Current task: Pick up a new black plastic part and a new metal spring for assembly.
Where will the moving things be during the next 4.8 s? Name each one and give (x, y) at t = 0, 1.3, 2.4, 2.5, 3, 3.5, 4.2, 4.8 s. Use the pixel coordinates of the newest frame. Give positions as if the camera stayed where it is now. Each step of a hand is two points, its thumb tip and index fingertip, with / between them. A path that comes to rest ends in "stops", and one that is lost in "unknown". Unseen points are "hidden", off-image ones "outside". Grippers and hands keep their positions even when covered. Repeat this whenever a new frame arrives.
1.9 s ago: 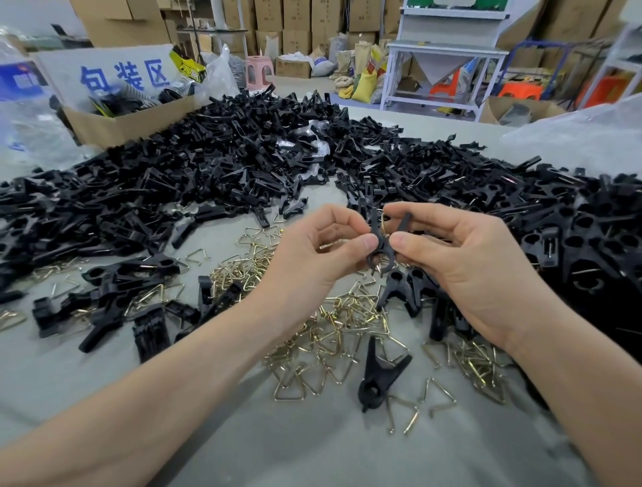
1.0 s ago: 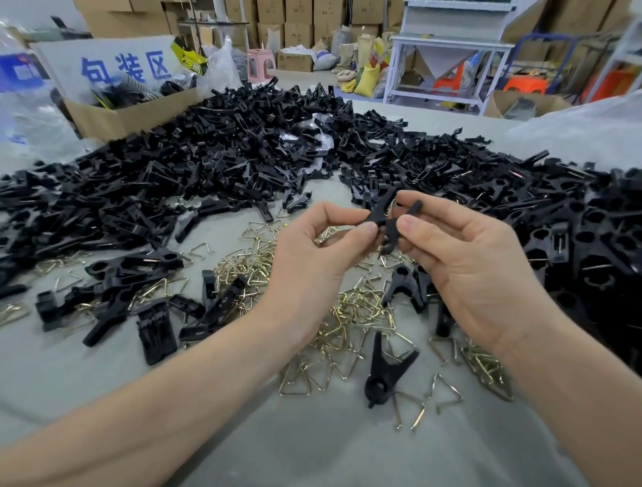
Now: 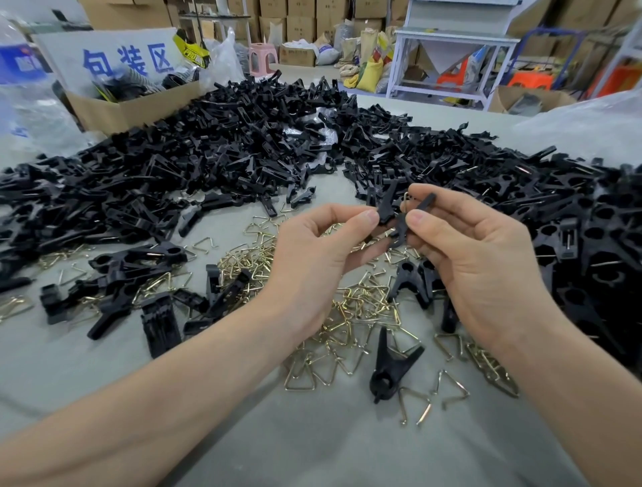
black plastic clip half: (386, 203) (380, 228) (391, 222) (390, 221) (384, 213) (384, 218) (390, 227) (400, 241)
black plastic clip half: (408, 220) (387, 244) (398, 238) (398, 236) (391, 231) (387, 235) (398, 244) (405, 251)
gold wire spring: (406, 199) hidden (412, 227) (414, 226) (417, 210) (412, 224) (414, 236) hidden
left hand: (374, 217)/(378, 219) (400, 252)/(385, 235) (394, 245)/(394, 218) (391, 244)/(394, 217) (388, 240)/(386, 214) (391, 243)/(392, 216) (395, 253)/(397, 224) (412, 255)/(394, 233)
right hand: (416, 217)/(409, 186) (392, 237)/(397, 199) (415, 224)/(416, 214) (415, 226)/(417, 219) (431, 224)/(414, 211) (416, 211)/(418, 218) (401, 222)/(417, 236) (396, 219)/(357, 248)

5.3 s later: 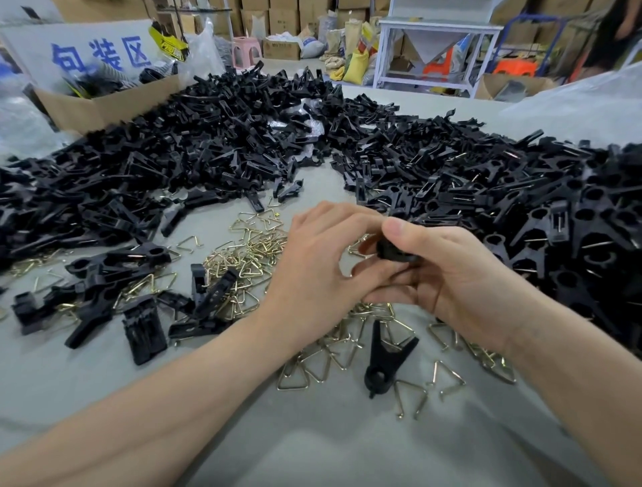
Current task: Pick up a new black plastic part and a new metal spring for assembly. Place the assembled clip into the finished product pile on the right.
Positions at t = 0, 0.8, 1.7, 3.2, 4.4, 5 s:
black plastic clip half: (398, 256) (398, 270) hidden hidden hidden hidden
black plastic clip half: hidden hidden hidden (339, 210) (369, 235) (379, 232)
left hand: (402, 254)/(392, 226) (415, 272)/(403, 234) (251, 215)/(231, 191) (342, 223)/(363, 175) (379, 251)/(387, 197) (386, 248)/(390, 187)
right hand: (386, 226)/(357, 261) (390, 246)/(361, 267) (601, 175)/outside (392, 245)/(402, 227) (425, 241)/(414, 229) (416, 240)/(421, 248)

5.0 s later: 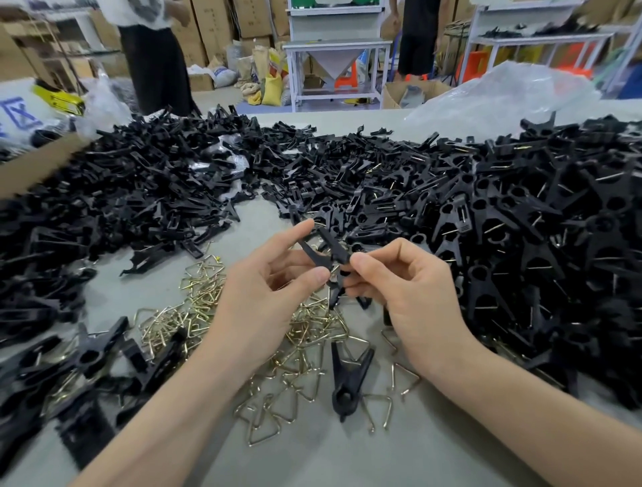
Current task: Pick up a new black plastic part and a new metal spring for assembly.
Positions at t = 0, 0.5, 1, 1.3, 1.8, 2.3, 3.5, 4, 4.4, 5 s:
black plastic clip half: (318, 260) (317, 261) (320, 287) (313, 282) (317, 261) (303, 245) (331, 270) (338, 275) stops
black plastic clip half: (334, 247) (332, 252) (328, 272) (318, 270) (321, 252) (298, 233) (325, 254) (333, 257) stops
left hand: (328, 273)/(318, 216) (328, 273)/(321, 228) (341, 299)/(341, 242) (334, 288)/(322, 266) (348, 281)/(338, 260) (322, 265)/(318, 247) (326, 280)/(334, 245) (329, 285)/(342, 252) (335, 281)/(342, 247) (336, 285)/(344, 248)
right hand: (352, 259)/(358, 266) (336, 275)/(337, 271) (344, 273)/(333, 276) (324, 302)/(320, 273) (325, 291)/(327, 272) (319, 323)/(327, 301) (356, 268)/(358, 261) (370, 246)/(352, 263) (369, 252)/(349, 266) (362, 247)/(355, 269)

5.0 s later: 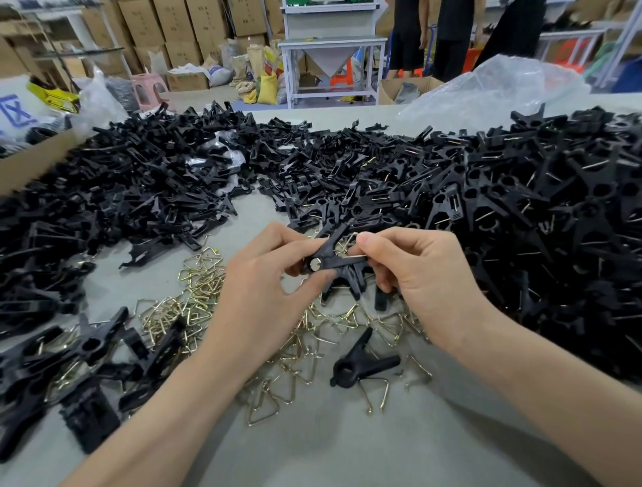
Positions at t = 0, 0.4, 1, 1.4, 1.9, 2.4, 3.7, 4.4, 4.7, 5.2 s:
left hand: (331, 272)/(338, 235) (333, 267)/(335, 237) (335, 272)/(344, 239) (336, 271)/(340, 240) (336, 273)/(343, 244) (339, 280)/(345, 251) (341, 276)/(337, 245) (335, 274)/(331, 247) (336, 276)/(337, 251) (334, 277)/(333, 244)
right hand: (355, 234)/(349, 255) (358, 230)/(345, 248) (352, 247)/(338, 257) (361, 238)/(344, 252) (363, 235)/(350, 252) (358, 241)/(346, 256) (353, 259)/(342, 260) (362, 241)/(361, 250) (359, 242)/(360, 252) (358, 247)/(361, 256)

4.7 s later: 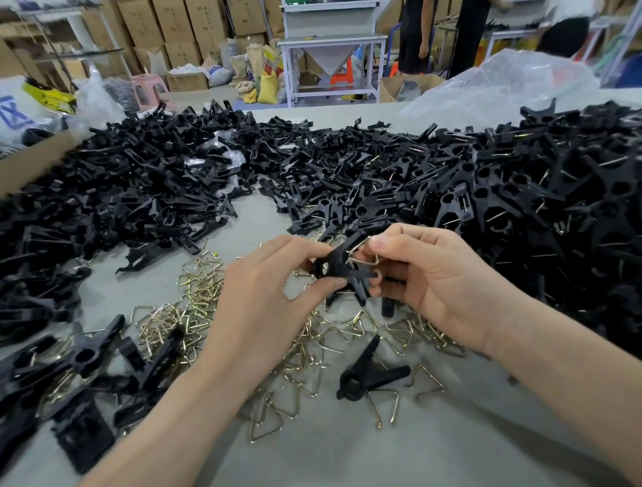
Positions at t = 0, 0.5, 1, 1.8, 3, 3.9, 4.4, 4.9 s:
black plastic clip half: (346, 272) (344, 273) (351, 268) (368, 282) (363, 290) (362, 287) (345, 282) (346, 286)
black plastic clip half: (341, 252) (342, 254) (342, 250) (361, 260) (356, 270) (355, 265) (348, 266) (349, 271)
gold wire spring: (363, 252) (364, 255) (364, 252) (375, 264) (374, 274) (369, 272) hidden hidden
left hand: (342, 282)/(342, 256) (339, 283)/(338, 248) (343, 286)/(347, 255) (364, 291)/(364, 255) (377, 289)/(367, 254) (376, 287)/(367, 251) (349, 301)/(384, 262) (358, 308)/(378, 265)
right hand: (366, 247)/(367, 257) (366, 252)/(369, 262) (372, 249)/(372, 260) (372, 249)/(322, 273) (369, 256)/(320, 276) (353, 261)/(320, 279) (336, 277)/(322, 291) (342, 280)/(324, 293)

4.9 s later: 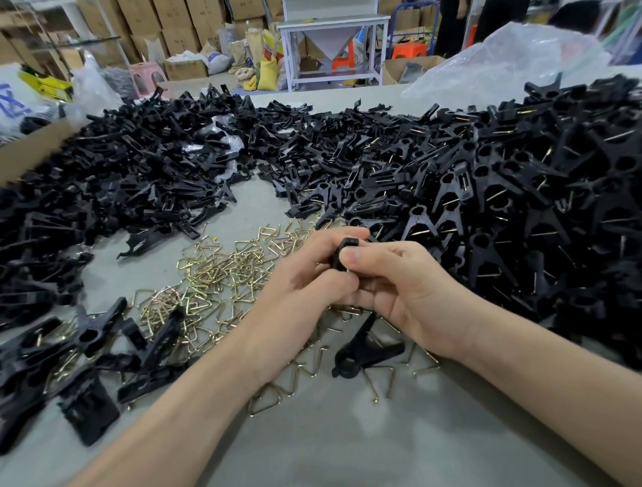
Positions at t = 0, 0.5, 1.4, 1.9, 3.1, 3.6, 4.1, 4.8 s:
black plastic clip half: (342, 264) (343, 266) (345, 270) (342, 266) (336, 288) (335, 293) (336, 290) (354, 262)
black plastic clip half: (345, 249) (347, 251) (348, 256) (346, 253) (342, 278) (340, 283) (341, 280) (349, 245)
left hand: (354, 285)/(375, 244) (356, 280)/(376, 249) (358, 305)/(387, 257) (367, 288)/(385, 253) (358, 315)/(388, 279) (351, 320)/(387, 279) (349, 313)/(386, 283) (363, 277)/(367, 236)
right hand: (338, 258)/(320, 272) (337, 259)/(319, 269) (335, 270)/(320, 274) (340, 259)/(314, 266) (330, 285)/(313, 288) (323, 294)/(307, 288) (333, 290)/(321, 299) (360, 224)/(318, 241)

